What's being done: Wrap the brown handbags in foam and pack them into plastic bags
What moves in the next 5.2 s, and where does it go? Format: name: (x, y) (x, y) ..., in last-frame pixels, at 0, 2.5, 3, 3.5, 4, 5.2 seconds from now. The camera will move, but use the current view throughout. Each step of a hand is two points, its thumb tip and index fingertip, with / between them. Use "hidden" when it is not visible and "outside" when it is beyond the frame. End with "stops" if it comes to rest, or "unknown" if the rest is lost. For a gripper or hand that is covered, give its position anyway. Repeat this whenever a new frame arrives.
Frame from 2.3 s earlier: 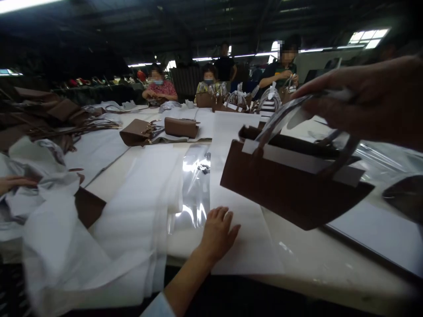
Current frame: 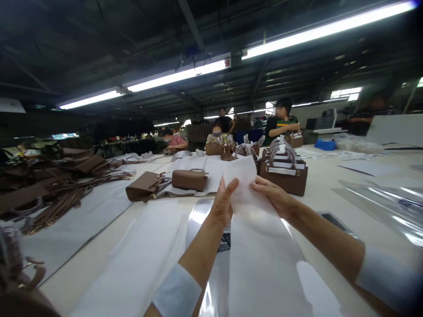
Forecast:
white foam sheet: (258, 238) (279, 273) (276, 258) outside outside outside
left hand: (236, 181)/(232, 175) outside outside/(286, 282) outside outside outside
right hand: (253, 187)/(242, 180) (271, 255)/(269, 248) unknown

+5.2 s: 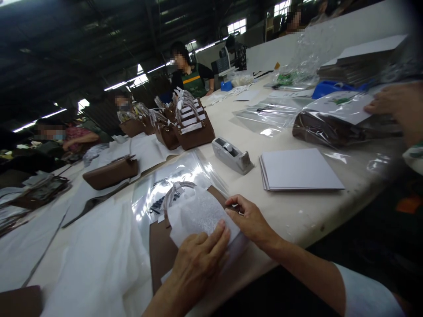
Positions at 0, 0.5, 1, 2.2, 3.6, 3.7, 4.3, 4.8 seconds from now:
brown handbag: (192, 236) (191, 236) (190, 234) (184, 247) (192, 246) stops
white foam sheet: (198, 220) (199, 221) (198, 221) (195, 225) (189, 217) (188, 215) (185, 227) (189, 234)
piece of clear tape: hidden hidden (245, 154) (224, 244) hidden hidden hidden hidden
left hand: (223, 256)/(228, 233) (228, 264)/(227, 238) (230, 267)/(226, 237) (224, 272)/(229, 244) (166, 215)/(177, 205) (167, 215)/(173, 207) (153, 269)/(154, 263) (169, 271)/(169, 270)
right hand: (227, 211)/(226, 206) (242, 146)/(242, 147) (244, 151)/(247, 154) (224, 244)/(232, 249) (187, 230)/(193, 234) (189, 227)/(196, 234) (196, 248)/(170, 226) (182, 264)/(157, 261)

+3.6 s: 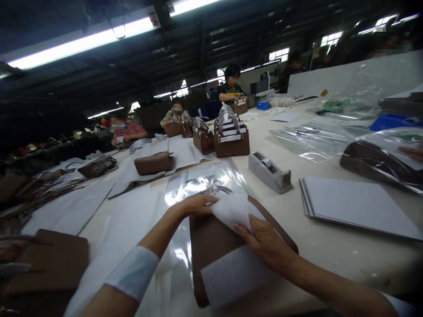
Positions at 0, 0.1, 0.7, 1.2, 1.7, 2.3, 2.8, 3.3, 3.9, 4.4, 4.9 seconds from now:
white foam sheet: (233, 214) (232, 212) (233, 222) (235, 231) (236, 229) hidden hidden hidden (228, 237) (230, 240) (232, 242)
piece of clear tape: hidden hidden hidden hidden hidden hidden (283, 166) (288, 188) (213, 288) (219, 296) hidden
left hand: (209, 207)/(219, 202) (209, 207)/(215, 202) (205, 249)/(204, 245) (213, 258)/(212, 257) (206, 255)/(204, 256) unknown
right hand: (236, 225)/(239, 231) (237, 223)/(241, 231) (241, 245)/(220, 216) (229, 255)/(208, 244) (230, 276)/(207, 269) (268, 168)/(266, 168) (283, 165)/(288, 167) (286, 182)/(292, 187) (216, 280)/(220, 290) (230, 277)/(236, 280) (248, 269)/(253, 274)

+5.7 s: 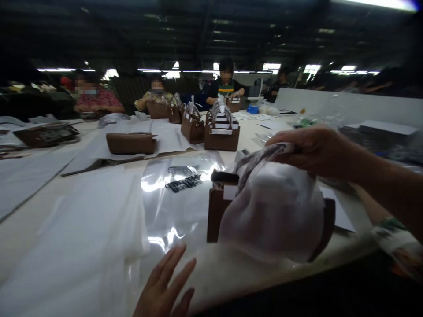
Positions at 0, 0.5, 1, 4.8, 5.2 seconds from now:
brown handbag: (268, 211) (343, 191) (331, 189) (265, 249) (264, 240)
white foam sheet: (271, 213) (328, 183) (326, 181) (269, 241) (266, 229)
clear printed plastic bag: (182, 203) (196, 198) (195, 200) (194, 205) (191, 206)
left hand: (187, 287)/(196, 265) (197, 251)/(203, 253) (210, 232)/(208, 239) (207, 268)/(201, 241) (200, 254)/(203, 248)
right hand: (273, 160)/(268, 157) (355, 133)/(376, 136) (235, 227)/(226, 226) (323, 254)/(312, 245) (317, 254)/(299, 244)

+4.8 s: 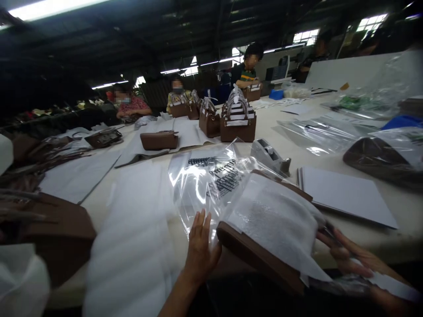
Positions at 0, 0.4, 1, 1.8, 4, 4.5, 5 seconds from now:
brown handbag: (271, 229) (271, 221) (244, 199) (246, 193) (232, 183) stops
white foam sheet: (276, 222) (274, 212) (247, 196) (248, 191) (229, 180) stops
clear printed plastic bag: (208, 189) (204, 190) (218, 188) (230, 187) (236, 183) (236, 183) (224, 188)
white cardboard sheet: (344, 195) (344, 195) (344, 195) (344, 195) (339, 185) (344, 223) (293, 255)
left hand: (217, 237)/(212, 216) (210, 224)/(213, 221) (226, 228)/(217, 212) (223, 213)/(216, 195) (330, 263)/(334, 259) (327, 223)/(315, 218) (224, 209)/(228, 204)
right hand: (334, 239)/(324, 230) (328, 237)/(310, 229) (291, 208)/(288, 211) (291, 206)/(285, 207) (383, 219)/(361, 199) unknown

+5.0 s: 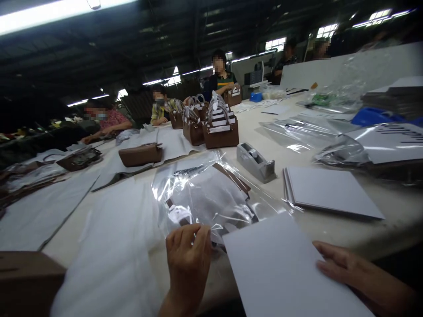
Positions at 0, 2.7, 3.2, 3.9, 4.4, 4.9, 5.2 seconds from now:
white cardboard sheet: (288, 273) (205, 197) stops
white cardboard sheet: (329, 190) (329, 188) (326, 186) (328, 176) (352, 211) hidden hidden
left hand: (205, 234)/(209, 228) (335, 253)/(331, 229) (344, 224)/(325, 202) (344, 221)/(325, 201) (259, 265)/(262, 252) (280, 294)/(275, 259) (288, 289)/(297, 286)
right hand: (317, 264)/(303, 252) (312, 178)/(311, 169) (302, 172)/(303, 161) (304, 156)/(303, 158) unknown

